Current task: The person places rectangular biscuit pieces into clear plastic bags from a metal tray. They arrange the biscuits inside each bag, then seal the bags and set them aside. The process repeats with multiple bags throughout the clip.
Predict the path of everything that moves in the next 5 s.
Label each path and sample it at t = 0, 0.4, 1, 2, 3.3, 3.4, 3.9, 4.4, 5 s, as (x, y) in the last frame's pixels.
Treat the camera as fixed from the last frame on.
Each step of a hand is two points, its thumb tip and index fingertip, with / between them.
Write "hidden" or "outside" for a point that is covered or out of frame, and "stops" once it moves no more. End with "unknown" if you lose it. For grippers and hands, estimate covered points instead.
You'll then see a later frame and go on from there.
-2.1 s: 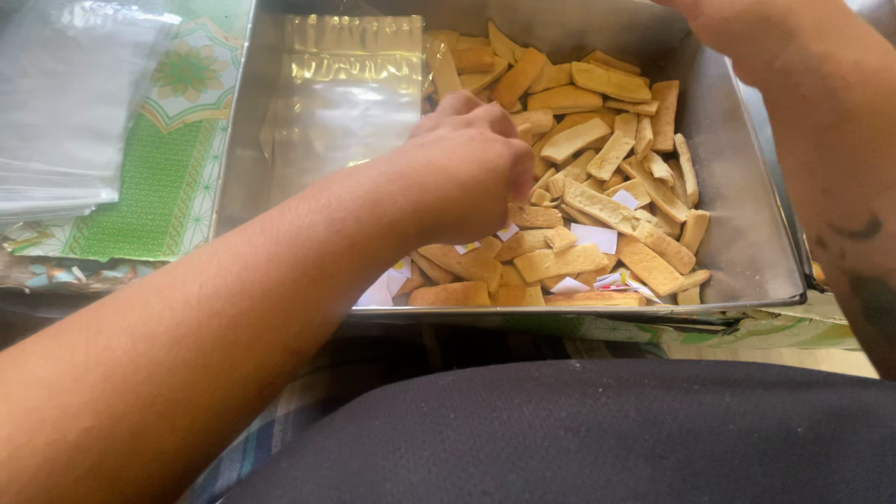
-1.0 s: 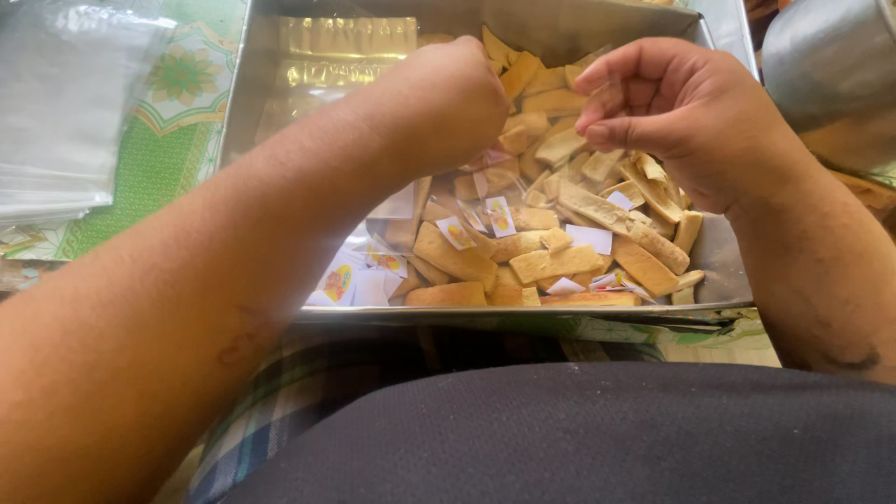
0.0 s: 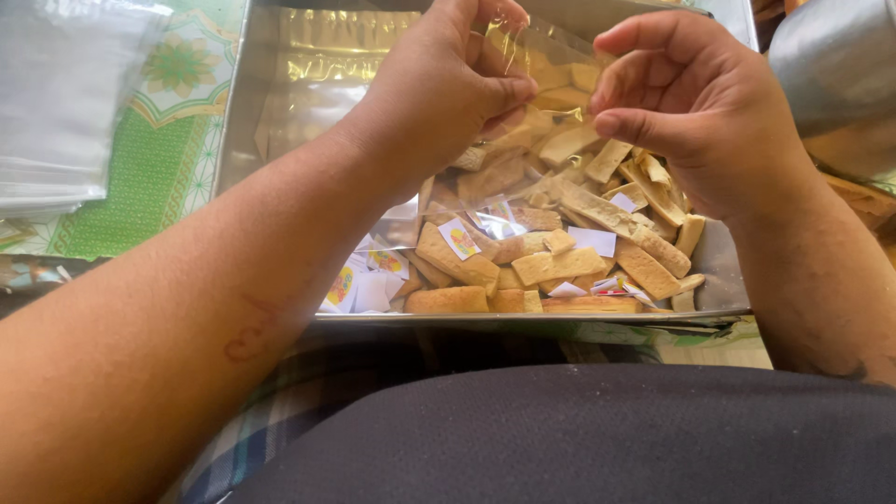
clear plastic bag: (525, 133) (553, 165) (568, 112) (598, 132) (581, 162) (576, 163) (596, 133) (596, 76) (596, 35)
left hand: (542, 83)/(525, 20) (543, 134)/(508, 77) (517, 79)/(526, 34) (607, 84)/(534, 148) (575, 145)/(527, 154) (578, 148)/(528, 157) (605, 150)/(523, 193) (595, 15)/(571, 90) (554, 15)/(552, 16)
right hand: (608, 117)/(612, 53) (579, 168)/(632, 38) (564, 147)/(595, 122) (708, 29)/(660, 92) (610, 74)/(629, 89) (604, 80)/(626, 96) (634, 59)/(669, 97) (623, 50)/(642, 73) (571, 144)/(582, 36)

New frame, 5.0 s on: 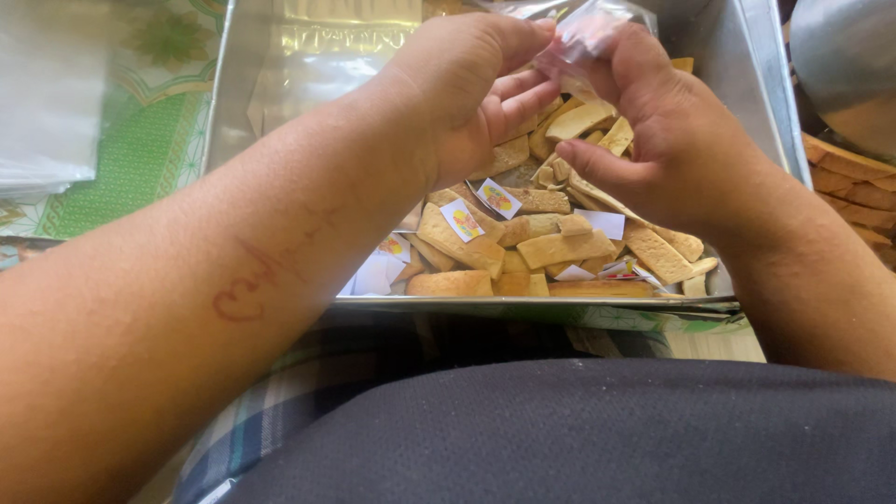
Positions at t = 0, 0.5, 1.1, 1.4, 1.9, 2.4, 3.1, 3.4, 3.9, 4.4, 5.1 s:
clear plastic bag: (588, 45) (579, 69) (564, 95) (626, 130) (598, 95) (502, 70) (498, 80) (486, 67) (500, 70) (499, 67) (492, 79)
small stack of rectangular biscuits: (493, 160) (493, 160) (493, 160) (493, 160) (493, 160) (493, 160) (493, 160) (493, 146) (491, 150) (512, 158) (569, 114)
left hand: (547, 25)/(545, 26) outside/(565, 47) (561, 34)/(566, 59) (632, 60)/(646, 108) (564, 27)/(567, 37) outside outside outside outside outside outside/(483, 8)
right hand: (563, 150)/(574, 46) (544, 208)/(541, 36) (527, 238)/(533, 57) (542, 202)/(551, 30) (530, 222)/(512, 64) (554, 102)/(519, 62) (590, 109)/(578, 74) (528, 165)/(506, 131) (522, 153)/(506, 132) (531, 181)/(508, 147) (579, 156)/(568, 114)

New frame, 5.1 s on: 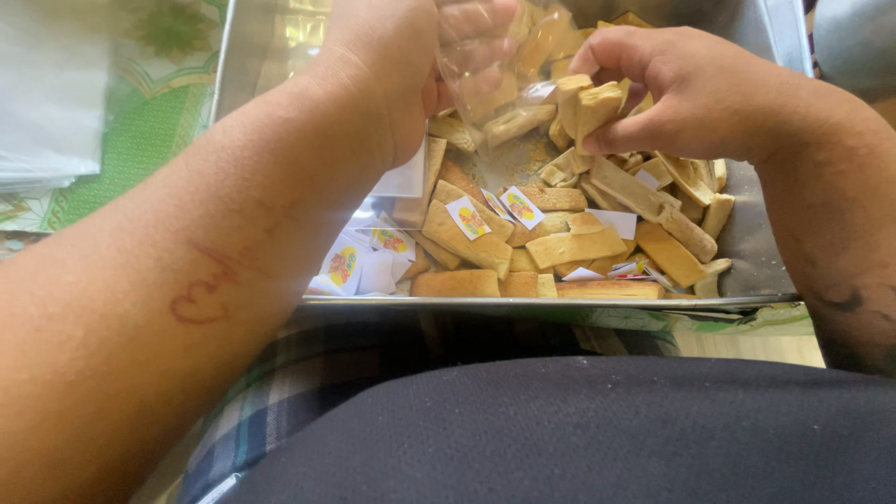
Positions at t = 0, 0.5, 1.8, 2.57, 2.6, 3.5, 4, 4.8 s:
clear plastic bag: (504, 70) (477, 96) (479, 130) (475, 109) (476, 109) (512, 110) (560, 92) (573, 96)
small stack of rectangular biscuits: (591, 109) (611, 128) (536, 228) (640, 136) (635, 149) (560, 142) (587, 101) (542, 109)
left hand: outside (428, 37)/(444, 43) (427, 84)/(443, 76) (395, 58)/(434, 65) (398, 56)/(439, 63) (523, 86)/(546, 96) (572, 85)/(587, 94) (543, 60)/(553, 66)
right hand: (595, 151)/(584, 106) (617, 152)/(621, 123) (548, 257)/(513, 204) (649, 179)/(626, 111) (653, 191)/(625, 121) (561, 202)/(569, 92) (600, 140)/(608, 78) (557, 186)/(583, 82)

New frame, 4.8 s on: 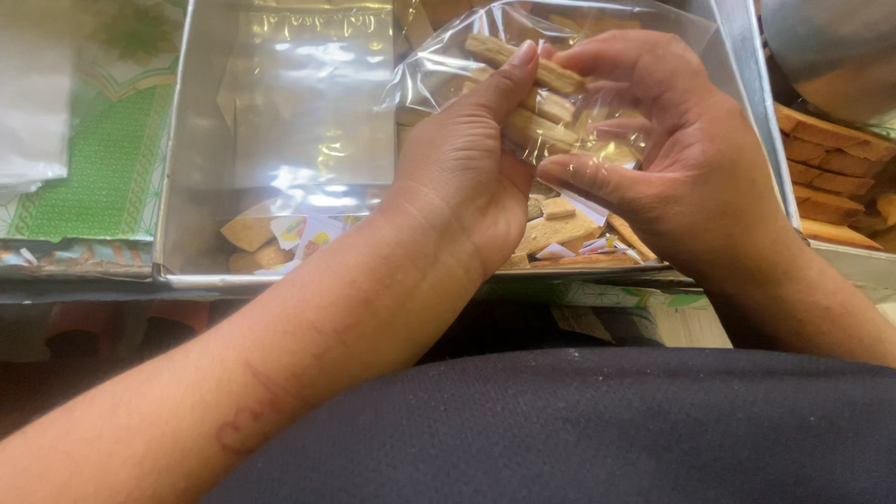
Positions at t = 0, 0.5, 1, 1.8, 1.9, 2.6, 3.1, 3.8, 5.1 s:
clear plastic bag: (560, 84) (639, 89) (662, 104) (639, 98) (603, 79) (593, 66) (583, 50) (631, 95) (577, 79)
small stack of rectangular biscuits: (529, 98) (567, 86) (588, 107) (579, 122) (549, 93) (527, 89) (512, 65) (571, 129) (506, 113)
rectangular golden biscuit: (643, 231) (643, 231) (643, 231) (643, 231) (643, 231) (632, 214) (770, 1) (596, 73) (518, 59)
left hand: (529, 47)/(539, 53) (533, 67)/(535, 86) (510, 15)/(534, 63) (554, 47)/(561, 74) (515, 30)/(530, 45) (495, 19)/(514, 34) outside/(494, 12) (560, 47)/(576, 66) (493, 25)/(511, 51)
right hand: (545, 177)/(569, 69) (592, 139)/(618, 56) (655, 178)/(634, 52) (675, 129)/(642, 107) (708, 42)/(707, 53) (637, 242)/(677, 224) (830, 6)/(801, 44) (645, 88)/(604, 62) (700, 221)/(689, 206)

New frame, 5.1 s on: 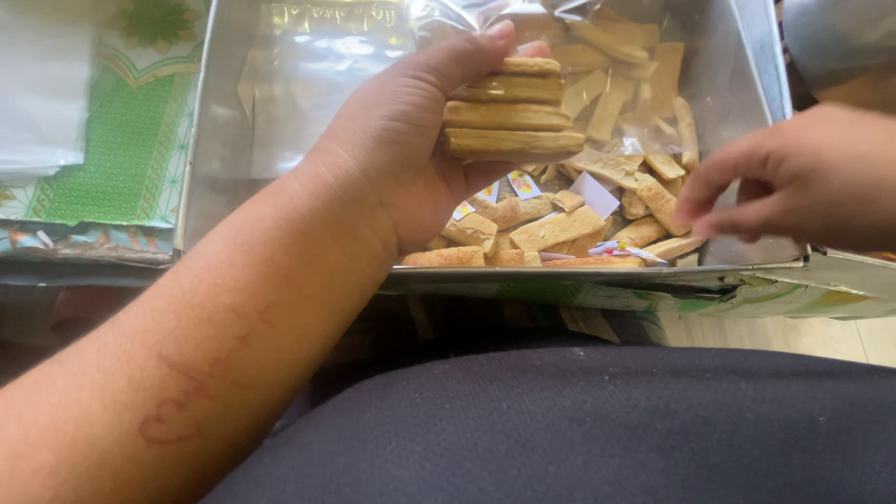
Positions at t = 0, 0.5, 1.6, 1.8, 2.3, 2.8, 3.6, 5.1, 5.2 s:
clear plastic bag: (581, 84) (594, 115) (600, 86) (617, 92) (627, 114) (557, 83) (566, 83) (631, 140) (631, 146)
small stack of rectangular biscuits: (510, 118) (520, 150) (538, 123) (552, 138) (552, 159) (511, 112) (511, 123) (563, 179) (566, 189)
rectangular golden biscuit: (521, 66) (534, 105) (548, 69) (565, 83) (566, 107) (513, 56) (510, 68) (570, 132) (576, 141)
rectangular golden biscuit: (661, 203) (650, 197) (729, 59) (653, 67) (560, 89) (516, 35) (516, 49) (578, 117) (583, 126)
rectangular golden biscuit: hidden hidden hidden hidden hidden hidden (628, 165) (624, 97) (607, 96)
left hand: (497, 30)/(515, 56) (511, 65)/(544, 92) (519, 35)/(546, 67) (548, 32)/(571, 69) (548, 64)/(573, 76) (482, 18)/(505, 32) (486, 33)/(504, 50) (553, 75)/(573, 111) (577, 86)/(593, 113)
right hand: (704, 227)/(693, 212) (677, 271)/(671, 247) (777, 63)/(768, 51) (705, 80)/(732, 66) (633, 112)/(618, 105) (590, 250)/(552, 225) (647, 178)/(652, 168) (681, 132)/(677, 103) (666, 115)/(657, 91)

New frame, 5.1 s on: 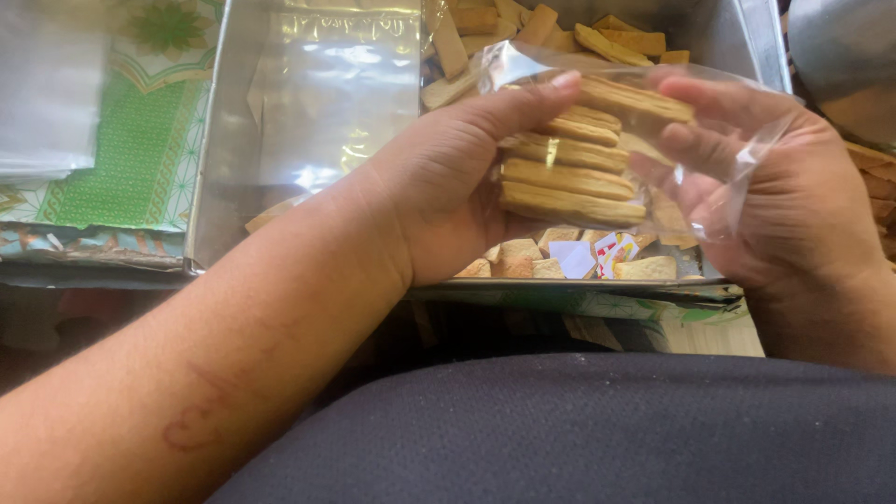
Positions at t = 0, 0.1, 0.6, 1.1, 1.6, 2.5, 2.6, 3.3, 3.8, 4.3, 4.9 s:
clear plastic bag: (637, 143) (637, 148) (636, 149) (628, 142) (609, 104) (619, 106) (620, 103) (624, 98) (626, 96) (612, 100) (634, 118)
small stack of rectangular biscuits: (568, 181) (571, 190) (566, 194) (566, 189) (540, 157) (538, 164) (539, 161) (541, 157) (542, 157) (537, 160) (552, 173)
rectangular golden biscuit: (577, 133) (583, 143) (565, 143) (560, 140) (521, 108) (525, 113) (526, 110) (526, 106) (526, 106) (519, 112) (537, 123)
rectangular golden biscuit: (588, 118) (594, 126) (573, 127) (572, 122) (532, 85) (533, 92) (534, 89) (536, 85) (535, 84) (526, 91) (544, 102)
rectangular golden biscuit: (630, 99) (613, 98) (615, 106) (589, 101) (549, 63) (548, 64) (550, 61) (554, 56) (555, 53) (542, 65) (568, 71)
left hand: (560, 77)/(579, 113) (584, 88)/(599, 115) (569, 76)/(577, 105) (565, 78)/(574, 104) (520, 36)/(531, 50) (524, 47)/(532, 65) (525, 43)/(532, 58) (522, 41)/(532, 57) (523, 35)/(537, 52) (517, 37)/(527, 54) (532, 50)/(542, 74)
right hand: (687, 135)/(683, 106) (673, 118)/(664, 94) (684, 87)/(669, 77) (719, 73)/(690, 73) (660, 141)/(657, 102) (646, 93)/(640, 74) (650, 89)/(645, 73) (668, 71)/(666, 66) (670, 60)/(668, 64) (762, 11)/(743, 24) (745, 72)/(760, 71)

